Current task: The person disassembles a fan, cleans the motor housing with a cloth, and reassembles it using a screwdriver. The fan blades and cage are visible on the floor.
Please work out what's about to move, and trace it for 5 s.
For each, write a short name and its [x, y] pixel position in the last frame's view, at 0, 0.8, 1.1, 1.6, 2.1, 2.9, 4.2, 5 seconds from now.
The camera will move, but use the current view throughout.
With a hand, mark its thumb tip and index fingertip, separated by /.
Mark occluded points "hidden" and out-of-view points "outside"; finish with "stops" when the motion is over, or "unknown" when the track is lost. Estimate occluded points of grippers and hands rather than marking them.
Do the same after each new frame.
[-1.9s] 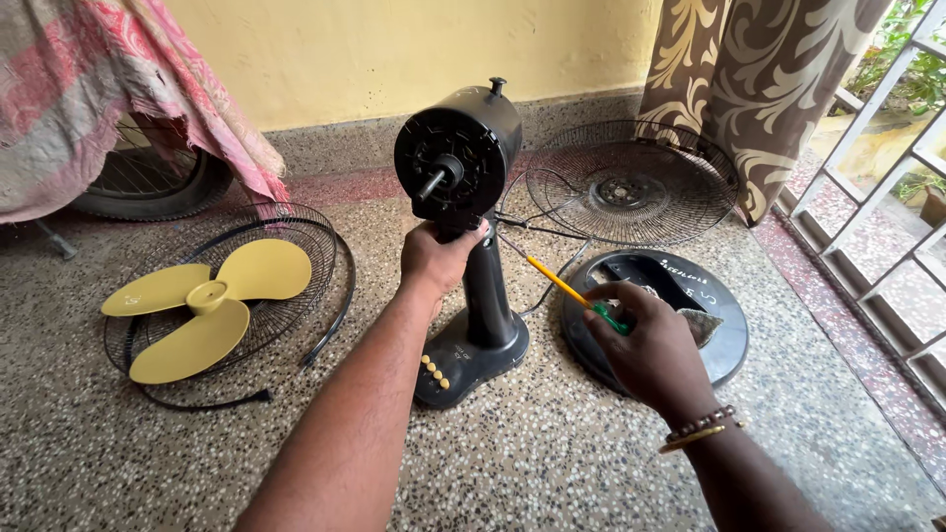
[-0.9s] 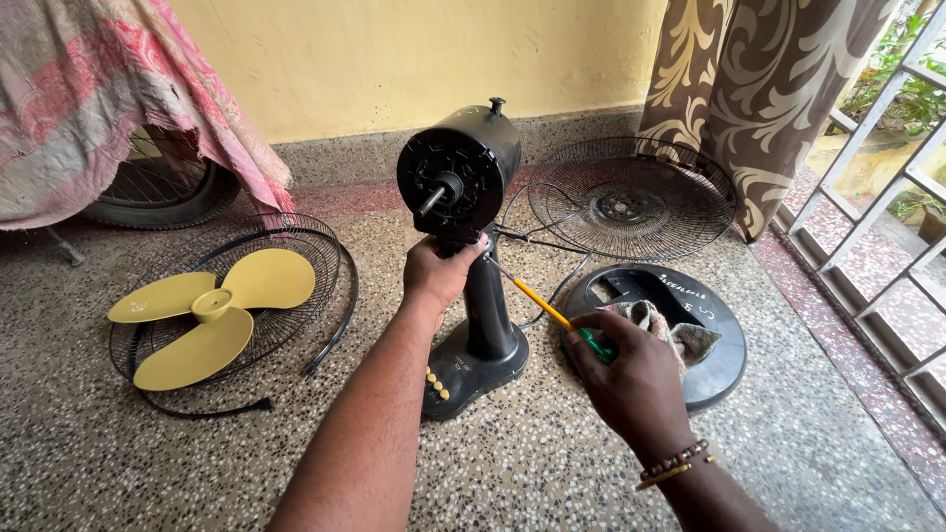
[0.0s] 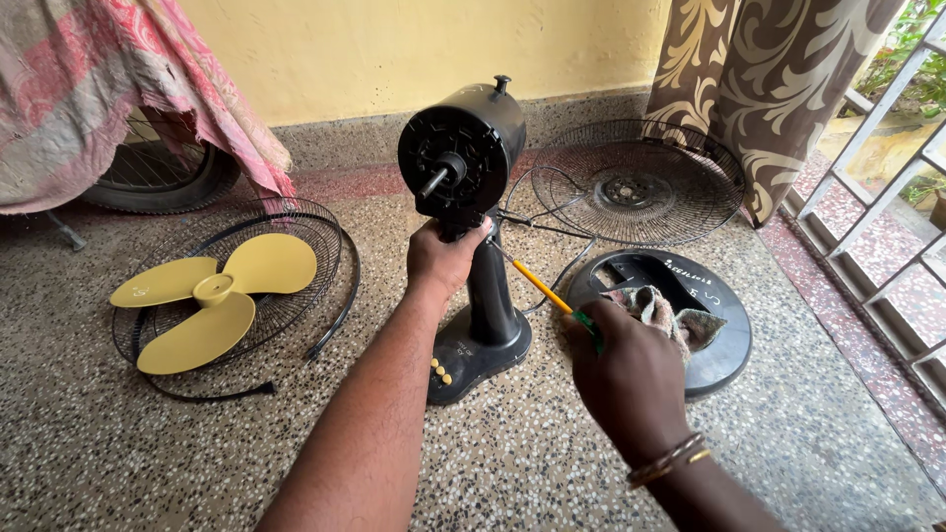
right hand: [570, 329]/[582, 335] [573, 322]/[586, 312] [580, 313]/[590, 328] [583, 317]/[596, 326] [585, 312]/[599, 309] [571, 321]/[588, 312] [580, 321]/[594, 322] [586, 309]/[600, 306]

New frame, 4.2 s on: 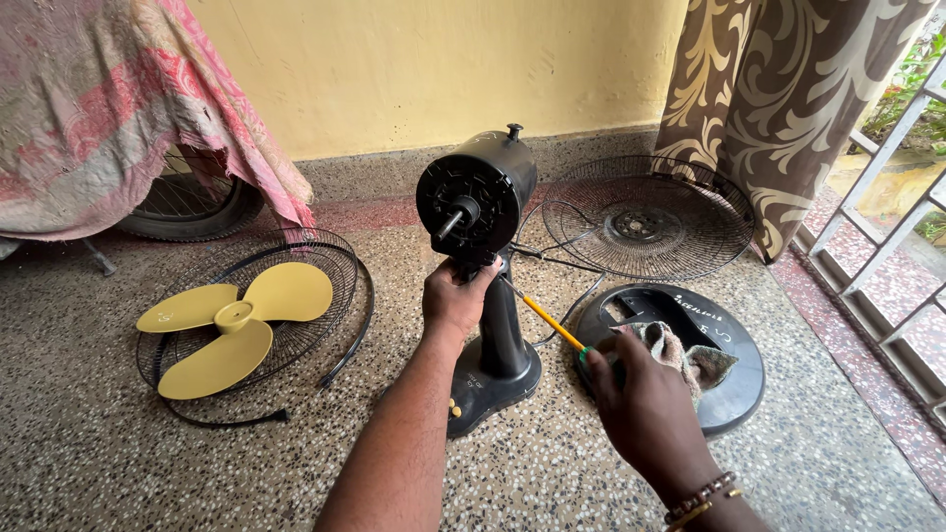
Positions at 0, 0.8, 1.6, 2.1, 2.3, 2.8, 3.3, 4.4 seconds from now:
right hand: [588, 360]/[602, 361] [593, 349]/[607, 347] [579, 355]/[597, 386] [590, 359]/[609, 363] [577, 363]/[602, 350] [581, 356]/[606, 350] [578, 358]/[599, 351] [595, 352]/[615, 344]

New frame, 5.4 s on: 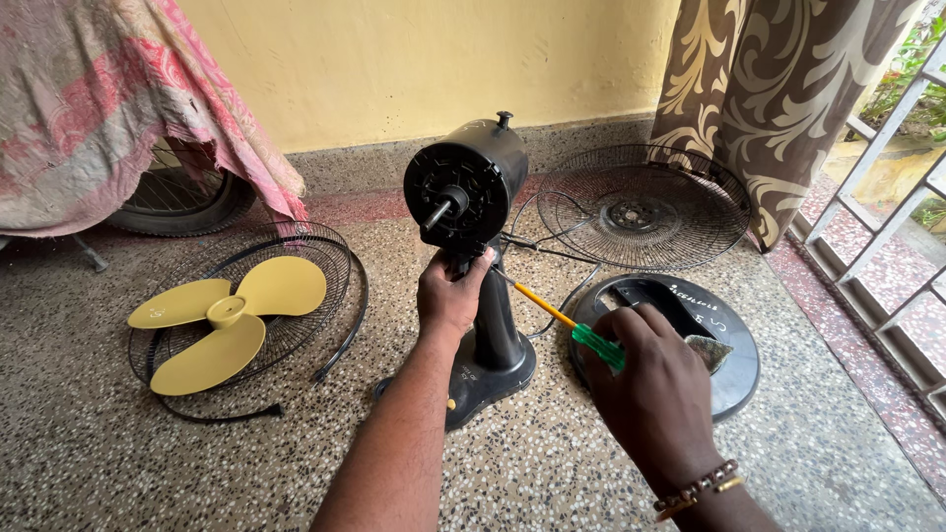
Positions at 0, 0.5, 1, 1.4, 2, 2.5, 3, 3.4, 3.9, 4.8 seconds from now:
yellow screwdriver with green handle: [557, 315] [560, 316] [559, 317] [556, 320] [555, 322] [552, 334] [557, 319] [552, 329] [554, 316] [557, 318]
right hand: [583, 349]/[603, 346] [587, 350]/[609, 348] [586, 351]/[604, 343] [575, 357]/[599, 346] [571, 357]/[595, 349] [570, 357]/[564, 377] [582, 349]/[581, 338] [567, 361]/[575, 348] [569, 346]/[569, 333] [574, 345]/[572, 327]

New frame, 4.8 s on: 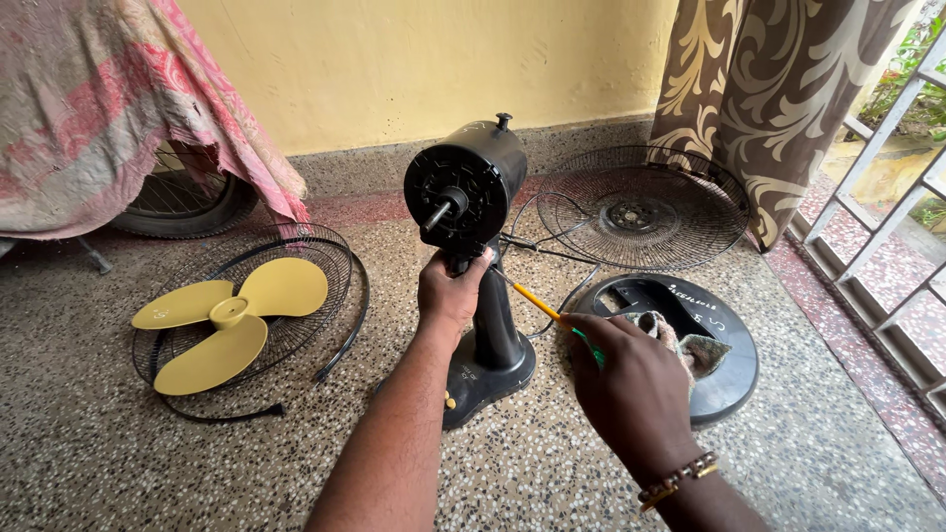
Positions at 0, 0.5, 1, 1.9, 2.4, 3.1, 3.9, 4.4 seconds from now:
black fan body with motor and stand: [485, 279] [485, 277] [484, 279] [480, 273] [479, 267] [483, 265] [469, 245] [474, 245]
yellow screwdriver with green handle: [551, 313] [551, 324] [601, 308] [610, 296] [603, 308] [581, 387] [558, 388] hidden
left hand: [491, 253]/[475, 250] [490, 253]/[474, 251] [487, 253]/[477, 246] [498, 270]/[484, 246] [487, 270]/[503, 240] [504, 260]/[508, 245] [494, 202]/[471, 194] [508, 217]/[496, 200]
right hand: [568, 340]/[566, 323] [571, 341]/[566, 338] [619, 319]/[617, 313] [631, 313]/[633, 312] [622, 329]/[625, 336] [599, 414]/[602, 393] [558, 383]/[577, 365] [463, 277]/[486, 253]

